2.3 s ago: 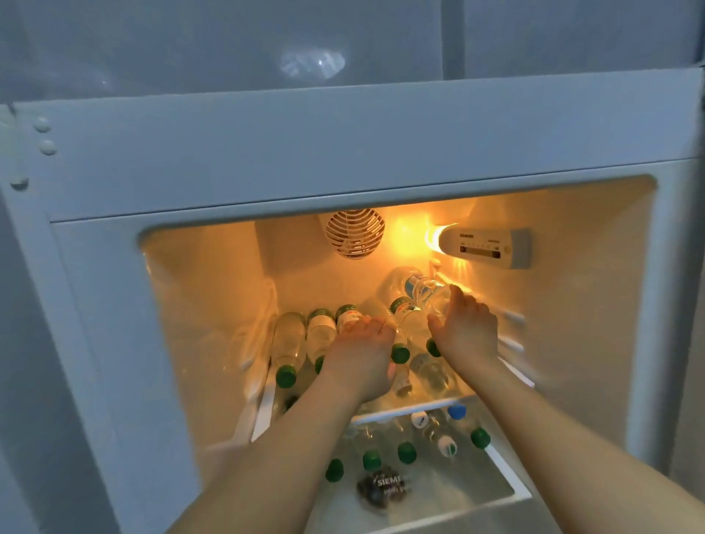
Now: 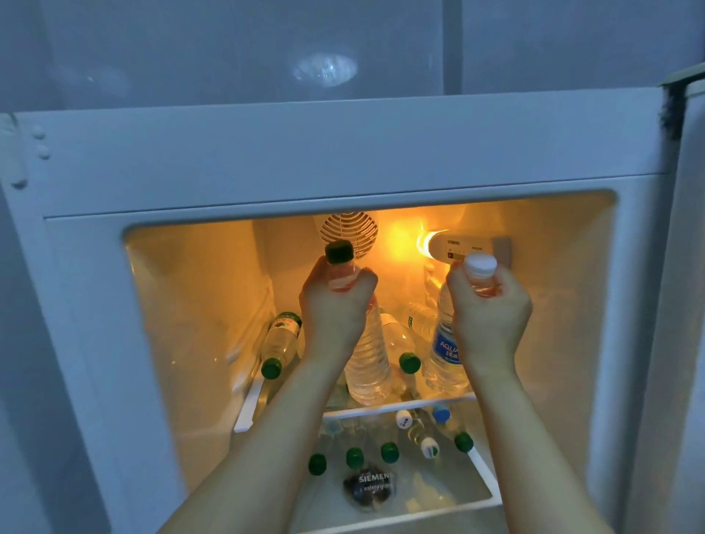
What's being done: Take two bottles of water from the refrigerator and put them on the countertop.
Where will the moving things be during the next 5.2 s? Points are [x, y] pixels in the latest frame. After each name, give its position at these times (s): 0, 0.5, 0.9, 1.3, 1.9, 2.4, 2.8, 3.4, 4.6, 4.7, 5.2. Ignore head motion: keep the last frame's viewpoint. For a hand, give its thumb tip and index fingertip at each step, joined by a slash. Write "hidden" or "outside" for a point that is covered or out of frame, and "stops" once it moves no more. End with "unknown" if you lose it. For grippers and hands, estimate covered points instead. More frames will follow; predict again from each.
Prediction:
clear ribbed bottle with green cap: [361, 336] [264, 461] outside hidden hidden hidden hidden hidden hidden hidden hidden

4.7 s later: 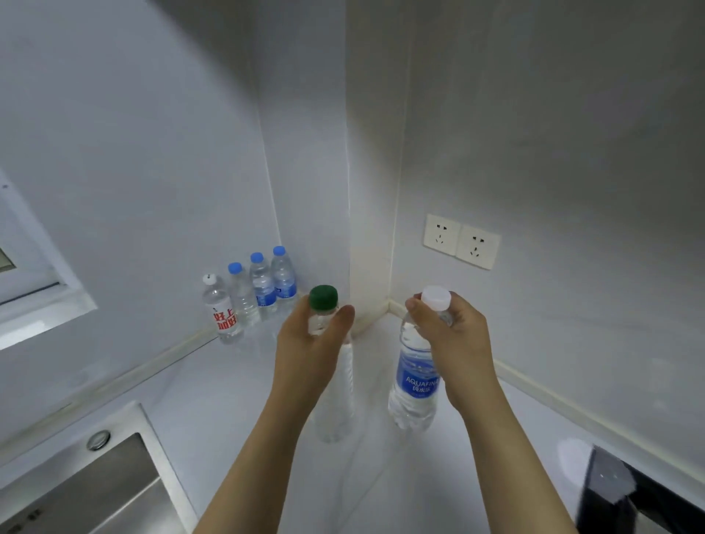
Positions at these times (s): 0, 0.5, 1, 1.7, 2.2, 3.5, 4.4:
clear ribbed bottle with green cap: [333, 369] [214, 355] [164, 350] [167, 357] [178, 371] [174, 356] [174, 356]
Aquafina bottle with white cap and blue label: [420, 363] [287, 318] [214, 323] [197, 337] [193, 333] [190, 326] [190, 326]
left hand: [348, 302]/[339, 298] [214, 301]/[209, 291] [158, 307]/[154, 306] [168, 342]/[156, 322] [180, 372]/[166, 362] [178, 363]/[170, 365] [400, 381]/[398, 354]
right hand: [411, 300]/[411, 302] [266, 278]/[272, 276] [189, 296]/[195, 292] [169, 314]/[185, 312] [169, 309]/[173, 321] [208, 332]/[229, 323] [442, 406]/[464, 376]

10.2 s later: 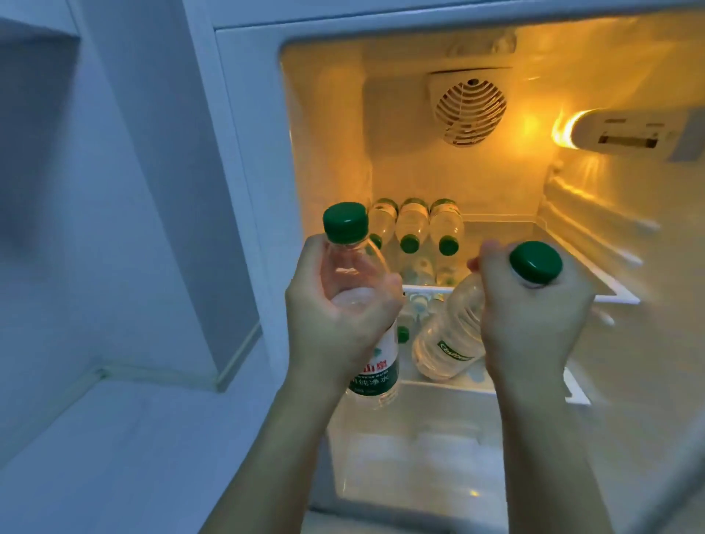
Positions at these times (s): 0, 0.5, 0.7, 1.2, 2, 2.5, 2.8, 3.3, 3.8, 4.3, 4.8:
green-capped bottle with white and green label: [363, 314] outside outside hidden hidden hidden hidden hidden hidden hidden hidden
green-capped bottle with small green logo: hidden [286, 455] outside hidden hidden hidden hidden hidden hidden hidden hidden
left hand: [398, 279]/[371, 252] [145, 460]/[118, 434] outside unknown

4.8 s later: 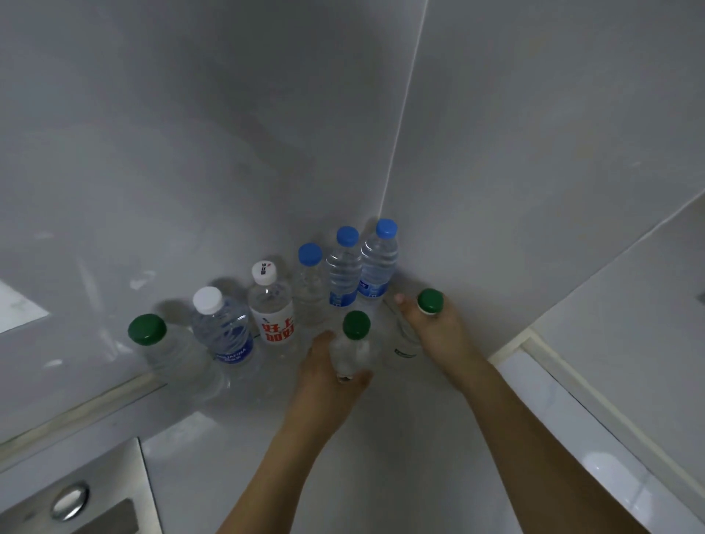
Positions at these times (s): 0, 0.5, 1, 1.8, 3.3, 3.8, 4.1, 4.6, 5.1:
green-capped bottle with white and green label: [351, 350] [360, 325] [364, 301] [376, 321] hidden hidden hidden hidden hidden
green-capped bottle with small green logo: [412, 327] [404, 299] [399, 282] [418, 303] hidden hidden hidden hidden hidden
left hand: [373, 370]/[339, 332] [368, 353]/[343, 334] [372, 331]/[347, 318] [434, 374]/[413, 324] unknown
right hand: [397, 293]/[409, 306] [381, 274]/[393, 275] [375, 253]/[378, 268] [494, 400]/[523, 350] unknown

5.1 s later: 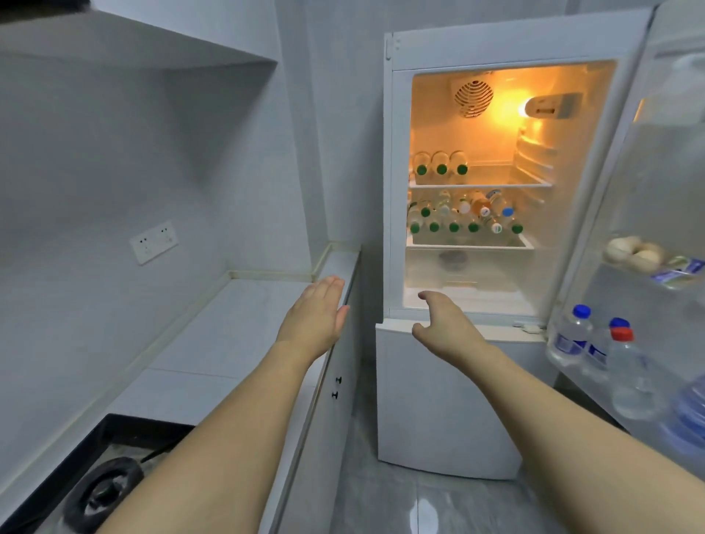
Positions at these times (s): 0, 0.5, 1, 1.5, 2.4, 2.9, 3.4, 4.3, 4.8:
green-capped bottle with white and green label: [441, 163] [441, 163] [441, 163] [441, 163] [441, 163] [443, 158] [450, 148] hidden hidden
green-capped bottle with white and green label: [459, 163] [459, 163] [459, 163] [459, 163] [459, 163] [473, 152] [498, 149] hidden hidden
left hand: [345, 303]/[340, 278] [375, 248]/[372, 229] [415, 215]/[413, 192] [438, 190]/[443, 171] [439, 166]/[435, 165] [442, 171]/[436, 166] [462, 104]/[451, 104] unknown
right hand: [418, 324]/[422, 292] [430, 260]/[435, 239] [459, 232]/[464, 214] [472, 190]/[478, 174] [455, 172]/[460, 159] [474, 149]/[481, 142] [488, 111]/[499, 105] unknown

